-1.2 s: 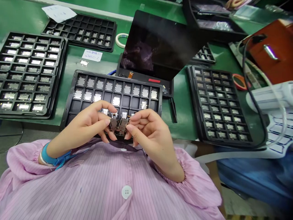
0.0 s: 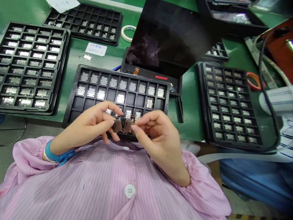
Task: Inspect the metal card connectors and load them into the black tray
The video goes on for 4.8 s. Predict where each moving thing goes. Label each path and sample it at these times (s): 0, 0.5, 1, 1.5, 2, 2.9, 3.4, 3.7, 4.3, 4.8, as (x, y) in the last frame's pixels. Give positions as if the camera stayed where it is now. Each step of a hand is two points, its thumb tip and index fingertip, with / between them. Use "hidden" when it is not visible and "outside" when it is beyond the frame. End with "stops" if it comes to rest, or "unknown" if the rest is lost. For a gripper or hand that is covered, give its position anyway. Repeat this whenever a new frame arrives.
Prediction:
metal card connector: (119, 125) (118, 126) (116, 127) (87, 108) (90, 106) hidden hidden hidden hidden hidden
metal card connector: (129, 126) (126, 126) (125, 126) (164, 103) (160, 102) (162, 105) stops
metal card connector: (101, 94) (101, 94) (101, 94) (101, 94) (101, 94) (104, 94) (99, 91) (124, 116) (121, 122) (122, 123)
metal card connector: (120, 98) (120, 98) (120, 98) (120, 98) (120, 98) (122, 96) (152, 105) (138, 119) (131, 126) (134, 125)
left hand: (117, 121)/(120, 115) (120, 118)/(122, 117) (119, 120)/(121, 117) (90, 106)/(87, 100) (90, 105)/(88, 100) (105, 96)/(104, 93) (100, 91)/(99, 90) (121, 108)/(116, 105) (125, 121)/(125, 116) (122, 116)/(130, 114)
right hand: (133, 126)/(140, 125) (131, 126)/(138, 127) (128, 125)/(135, 126) (170, 104)/(174, 95) (157, 101)/(160, 94) (121, 102)/(123, 99) (140, 101)/(148, 107) (135, 115)/(139, 104) (138, 119)/(133, 111) (133, 124)/(141, 129)

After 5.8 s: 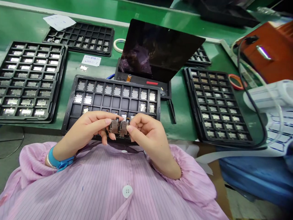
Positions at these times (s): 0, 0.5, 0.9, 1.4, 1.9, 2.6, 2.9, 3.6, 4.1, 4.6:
metal card connector: (114, 126) (82, 101) (89, 110) (95, 114) (95, 114) (95, 114) hidden hidden hidden hidden
metal card connector: (124, 127) (132, 111) (119, 103) (116, 104) stops
metal card connector: (88, 100) (88, 100) (88, 100) (88, 100) (88, 99) (87, 98) (113, 122) (116, 127) stops
metal card connector: (152, 97) (152, 97) (152, 97) (152, 97) (152, 97) (138, 110) (123, 121) (122, 127) (126, 128) (125, 127)
left hand: (114, 119)/(122, 117) (82, 99)/(84, 93) (88, 109)/(88, 107) (91, 113)/(90, 110) (91, 99)/(92, 96) (89, 97)/(86, 92) (117, 119)/(115, 113) (120, 126)/(119, 116) (117, 121)/(120, 118) (115, 121)/(119, 117)
right hand: (126, 126)/(133, 131) (134, 112)/(137, 117) (122, 102)/(124, 106) (155, 97)/(155, 95) (152, 98)/(156, 96) (141, 107)/(141, 107) (123, 122)/(128, 115) (124, 126)/(127, 126) (128, 126)/(133, 131) (127, 125)/(133, 131)

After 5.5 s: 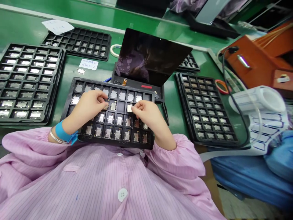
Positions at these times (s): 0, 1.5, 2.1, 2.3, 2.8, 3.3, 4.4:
metal card connector: (114, 94) (116, 94) (125, 119) (126, 121) (126, 123) (125, 122) (125, 121)
metal card connector: (139, 98) (144, 99) (133, 122) (132, 123) (132, 124) (134, 122) (133, 122)
left hand: (108, 104)/(108, 100) (116, 91)/(117, 89) (133, 118)/(126, 114) (132, 121)/(126, 115) (131, 121)/(125, 117) (124, 119)/(123, 116) (125, 119)/(124, 115)
right hand: (133, 109)/(136, 112) (143, 95)/(153, 99) (132, 117)/(142, 113) (135, 119)/(137, 116) (134, 123)/(139, 129) (136, 121)/(141, 127) (136, 121)/(141, 127)

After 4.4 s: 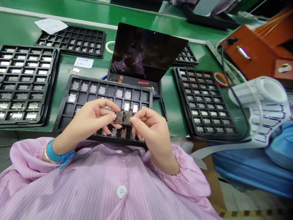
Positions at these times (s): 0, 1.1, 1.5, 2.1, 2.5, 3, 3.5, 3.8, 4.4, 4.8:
metal card connector: (119, 117) (89, 97) hidden hidden hidden hidden hidden hidden hidden hidden
metal card connector: (128, 118) (118, 104) stops
metal card connector: (119, 93) (119, 93) (119, 93) (120, 93) (121, 93) (122, 92) (129, 114) (128, 116) stops
metal card connector: (128, 94) (128, 94) (128, 94) (131, 94) (135, 96) (142, 111) (139, 116) (136, 119) stops
left hand: (119, 115)/(118, 112) (89, 96)/(89, 95) (104, 95)/(105, 91) (120, 92)/(119, 87) (121, 93)/(122, 91) (120, 91)/(123, 82) (130, 112)/(130, 107) (131, 117)/(129, 111) (126, 111)/(132, 111) (125, 112)/(133, 112)
right hand: (131, 117)/(136, 123) (120, 104)/(124, 108) (128, 96)/(130, 94) (129, 96)/(136, 96) (137, 90)/(136, 96) (140, 109)/(146, 107) (137, 113)/(143, 110) (135, 116)/(140, 114) (138, 117)/(142, 124) (138, 116)/(143, 123)

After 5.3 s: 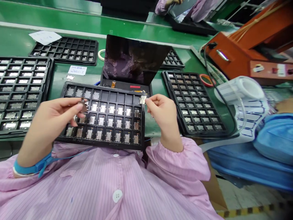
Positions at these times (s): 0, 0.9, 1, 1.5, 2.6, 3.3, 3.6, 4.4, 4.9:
metal card connector: (84, 106) hidden hidden hidden (52, 129) (52, 129) (52, 129) hidden hidden
metal card connector: (143, 100) (134, 101) stops
metal card connector: (65, 103) (65, 103) (65, 103) (65, 101) (97, 124) (100, 125) (100, 123) (111, 96) hidden
metal card connector: (96, 95) (96, 95) (96, 95) (92, 94) (104, 124) (109, 124) (109, 122) (119, 99) hidden
left hand: (85, 105)/(84, 101) (65, 111)/(64, 108) (68, 104)/(67, 101) (66, 100)/(62, 99) (103, 121)/(100, 117) (99, 121)/(103, 117) (101, 119)/(103, 116) (111, 96)/(112, 95) (73, 93)/(75, 90)
right hand: (144, 100)/(147, 105) (101, 100)/(100, 99) (97, 96)/(97, 94) (94, 95)/(98, 93) (105, 125)/(109, 122) (109, 124)/(116, 126) (108, 122)/(115, 125) (120, 99)/(124, 102) (106, 102)/(106, 103)

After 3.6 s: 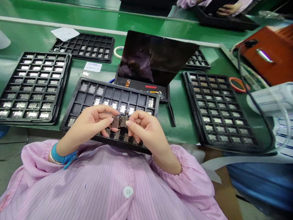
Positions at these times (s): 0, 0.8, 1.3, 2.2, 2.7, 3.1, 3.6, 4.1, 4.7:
metal card connector: (115, 122) (126, 95) hidden hidden (125, 97) stops
metal card connector: (124, 122) (134, 98) hidden hidden (134, 99) stops
metal card connector: (92, 89) (92, 89) (92, 89) (90, 84) (117, 115) (125, 125) (127, 126) (127, 122) (117, 94)
metal card connector: (100, 91) (100, 91) (100, 91) (103, 82) (127, 116) (133, 127) (136, 127) (137, 124) (143, 100)
left hand: (117, 118)/(119, 114) (126, 95)/(127, 94) (89, 89)/(90, 86) (94, 88)/(91, 80) (118, 115)/(119, 115) (131, 127)/(135, 124) (127, 128)/(138, 122) (128, 122)/(132, 123) (119, 95)/(118, 92)
right hand: (124, 121)/(131, 125) (135, 99)/(139, 102) (121, 100)/(121, 101) (101, 84)/(106, 83) (130, 115)/(130, 113) (135, 130)/(143, 127) (139, 126)/(145, 132) (142, 123)/(147, 128) (145, 100)/(148, 103)

